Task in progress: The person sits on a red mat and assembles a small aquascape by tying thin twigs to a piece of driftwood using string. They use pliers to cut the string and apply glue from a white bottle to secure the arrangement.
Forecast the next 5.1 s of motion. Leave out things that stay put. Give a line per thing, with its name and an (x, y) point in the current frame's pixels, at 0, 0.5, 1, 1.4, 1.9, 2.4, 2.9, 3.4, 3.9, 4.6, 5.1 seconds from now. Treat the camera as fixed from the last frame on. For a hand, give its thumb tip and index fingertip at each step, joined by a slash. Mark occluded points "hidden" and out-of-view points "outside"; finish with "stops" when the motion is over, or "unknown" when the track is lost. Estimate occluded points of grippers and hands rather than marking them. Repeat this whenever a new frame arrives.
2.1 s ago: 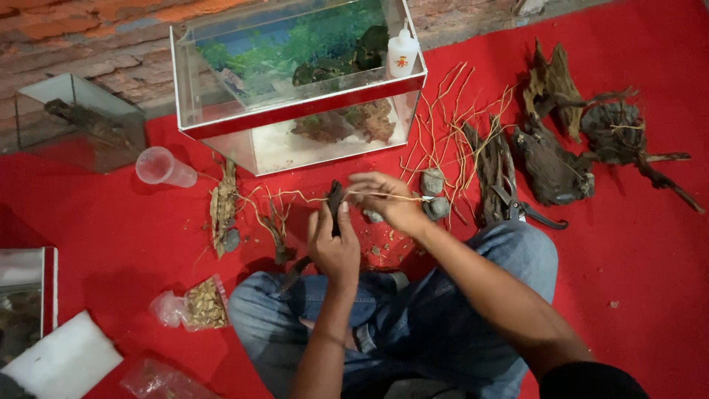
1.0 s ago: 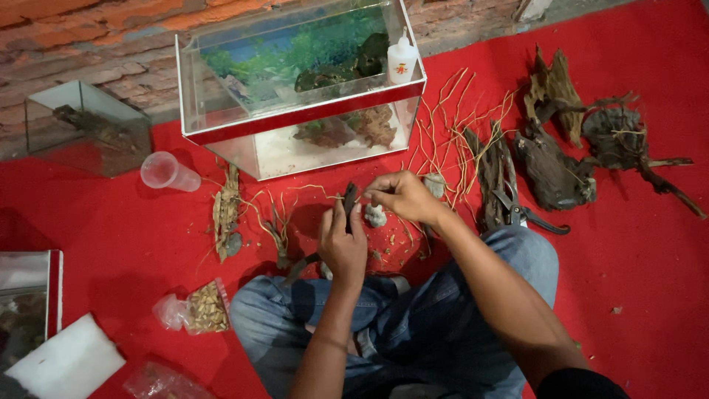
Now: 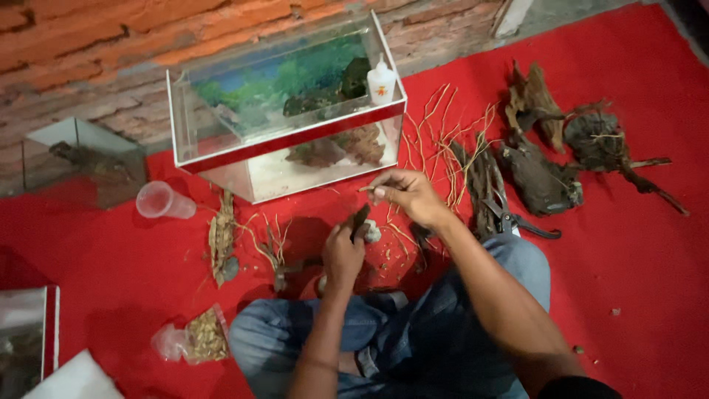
dark curved driftwood branch: (350, 227) (358, 231) (360, 230) (311, 266) stops
thin pale twig: (390, 216) (396, 208) (393, 207) (360, 209) (358, 216) (356, 218) (420, 233) (420, 231) (413, 233) (377, 233) (376, 235)
black and orange pruning shears: (514, 221) (514, 221) (514, 221) (514, 221) (514, 221) (514, 221) (514, 221) (512, 220) (532, 187) (406, 242) (403, 244)
left hand: (369, 225)/(356, 215) (364, 233)/(359, 226) (368, 233)/(352, 225) (334, 208)/(337, 208) (340, 209)/(344, 216) (335, 211)/(340, 219) (346, 221)/(347, 215) (373, 233)/(375, 221) (387, 223)/(401, 224) (369, 228)/(373, 226) (366, 230)/(370, 225)
right hand: (375, 191)/(367, 183) (385, 190)/(381, 185) (388, 180)/(382, 175) (359, 211)/(358, 208) (357, 217)/(359, 217) (365, 222)/(362, 224) (407, 222)/(404, 216) (528, 225)/(533, 223) (527, 217)/(534, 181) (411, 275)/(404, 228) (412, 275)/(403, 227)

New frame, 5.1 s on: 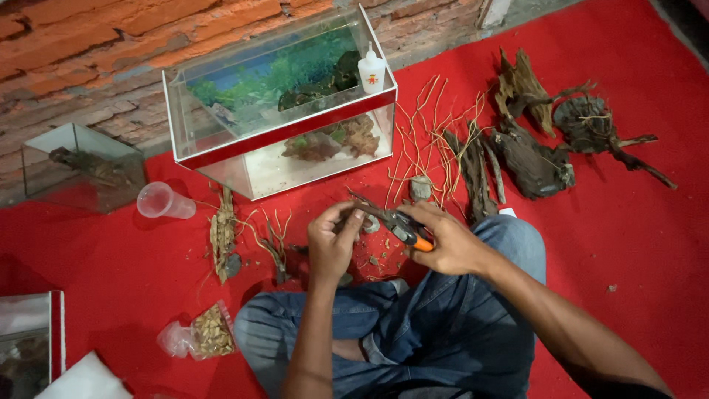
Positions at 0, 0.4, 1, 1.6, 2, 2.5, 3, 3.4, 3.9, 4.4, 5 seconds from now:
thin pale twig: (370, 216) (371, 217) (374, 217) (384, 217) (390, 216) (393, 217) (393, 220) (393, 223) (388, 241) (389, 236) (387, 215)
black and orange pruning shears: (398, 226) (396, 226) (398, 226) (404, 227) (397, 237) (397, 240) (405, 222) (495, 157) (518, 212) (514, 207) (514, 207)
left hand: (361, 211)/(365, 206) (365, 213)/(368, 213) (367, 215)/(370, 216) (373, 220)/(378, 217) (373, 227)/(373, 236) (372, 233)/(372, 247) (375, 232)/(380, 230) (374, 225)/(378, 220) (360, 211)/(361, 201) (355, 207)/(355, 195) (353, 200)/(350, 197)
right hand: (408, 254)/(396, 209) (404, 255)/(393, 210) (404, 254)/(394, 210) (412, 251)/(398, 218) (413, 264)/(397, 245) (413, 268)/(402, 255) (417, 253)/(404, 228) (496, 178)/(508, 146) (517, 224)/(527, 207) (478, 161)/(480, 155) (368, 199)/(364, 195)

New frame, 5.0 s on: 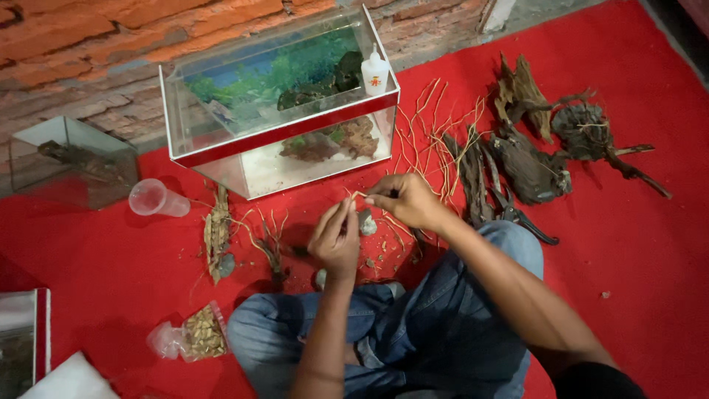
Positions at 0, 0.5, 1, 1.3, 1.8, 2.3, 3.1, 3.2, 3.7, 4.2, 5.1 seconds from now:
dark curved driftwood branch: (301, 253) (355, 232) (348, 223) (350, 219) (349, 219) (349, 218) (352, 217) (352, 217) (350, 220) stops
left hand: (353, 202)/(350, 199) (359, 232)/(348, 235) (354, 228)/(343, 216) (360, 219)/(347, 205) (357, 218)/(344, 204) (360, 213)/(344, 202) (358, 215)/(348, 198) (358, 214)/(349, 197) (356, 217)/(347, 204) (355, 211)/(345, 203) (351, 213)/(343, 205)
right hand: (367, 202)/(363, 197) (382, 193)/(379, 190) (377, 202)/(374, 203) (376, 201)/(373, 200) (371, 201)/(367, 199) (372, 196)/(370, 194) (372, 196)/(370, 195) (371, 197)/(369, 197) (370, 205)/(368, 203) (369, 210)/(368, 208) (361, 200)/(366, 207)

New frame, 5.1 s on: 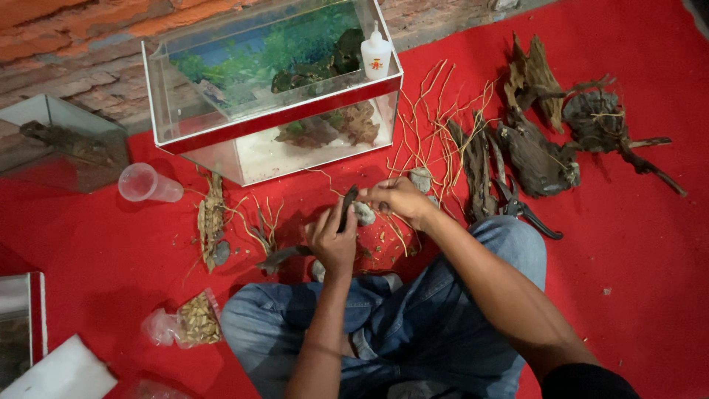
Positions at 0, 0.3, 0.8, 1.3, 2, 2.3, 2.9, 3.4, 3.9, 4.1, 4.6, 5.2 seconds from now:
dark curved driftwood branch: (343, 216) (341, 218) (339, 215) (360, 217) (381, 210) (334, 260) (334, 260) (334, 260) (334, 260) (334, 260) (378, 235) (375, 222)
thin pale twig: (391, 223) (390, 220) (392, 221) (387, 208) (388, 204) (388, 203) (396, 236) (381, 248) (381, 246) (391, 219) stops
left hand: (349, 206)/(341, 198) (349, 206)/(340, 197) (349, 203)/(339, 193) (355, 222)/(351, 220) (369, 236)/(368, 227) (388, 235)/(383, 237) (348, 237)/(347, 231) (351, 228)/(344, 220) (354, 229)/(351, 223) (364, 246)/(361, 241) (350, 217)/(345, 219) (355, 213)/(354, 207)
right hand: (361, 193)/(365, 200) (366, 202)/(364, 199) (368, 198)/(366, 197) (385, 182)/(384, 178) (389, 174)/(387, 175) (390, 174)/(388, 173) (369, 204)/(365, 199) (357, 226)/(355, 224) (363, 222)/(363, 217) (377, 192)/(377, 188) (384, 192)/(383, 186) (383, 195)/(381, 188)

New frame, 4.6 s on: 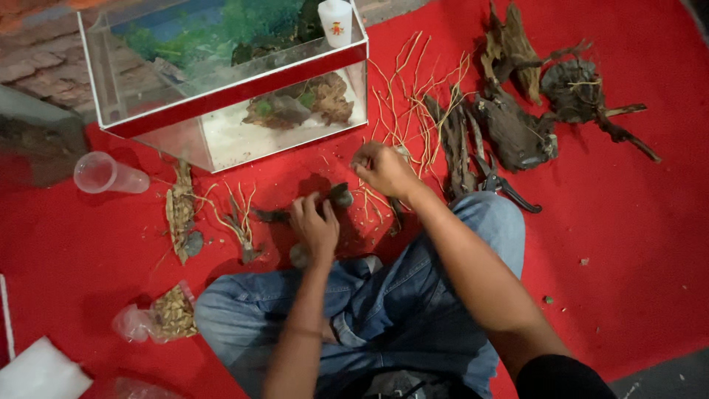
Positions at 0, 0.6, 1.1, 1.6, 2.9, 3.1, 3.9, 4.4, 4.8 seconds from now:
dark curved driftwood branch: (323, 203) (321, 189) (313, 180) (325, 179) (283, 197) (280, 197) (258, 204) (243, 208) (244, 200)
thin pale twig: (368, 194) (366, 193) (364, 192) (366, 197) (367, 196) (365, 194) (350, 147) (345, 146) (322, 163)
left hand: (322, 197)/(317, 199) (327, 193)/(327, 187) (339, 178)/(325, 169) (343, 185)/(337, 182) (340, 184)/(339, 195) (337, 184)/(338, 195) (335, 188)/(330, 191) stops
right hand: (356, 169)/(355, 163) (354, 171)/(352, 165) (351, 169)/(349, 164) (350, 176)/(347, 170) (351, 179)/(347, 169) (349, 175)/(345, 166) (350, 163)/(344, 162) (346, 169)/(346, 164) (341, 179)/(336, 175)

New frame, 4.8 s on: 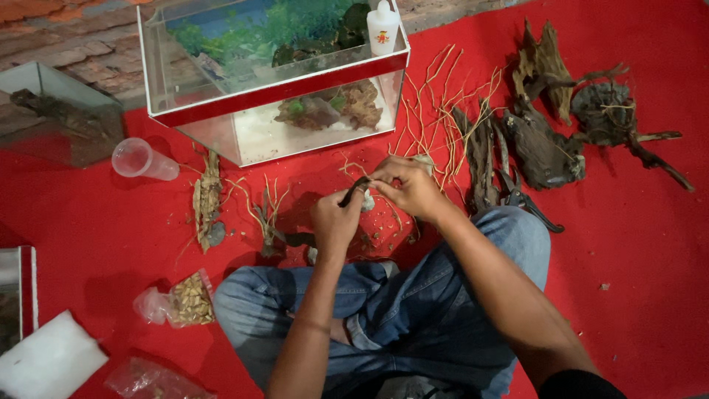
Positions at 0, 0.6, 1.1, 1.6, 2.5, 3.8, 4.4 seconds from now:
right hand: (373, 183)/(368, 180) (371, 183)/(368, 180) (370, 184)/(366, 182) (372, 187)/(366, 184) (372, 187)/(368, 183) (372, 189)/(371, 196) (372, 192)/(372, 196)

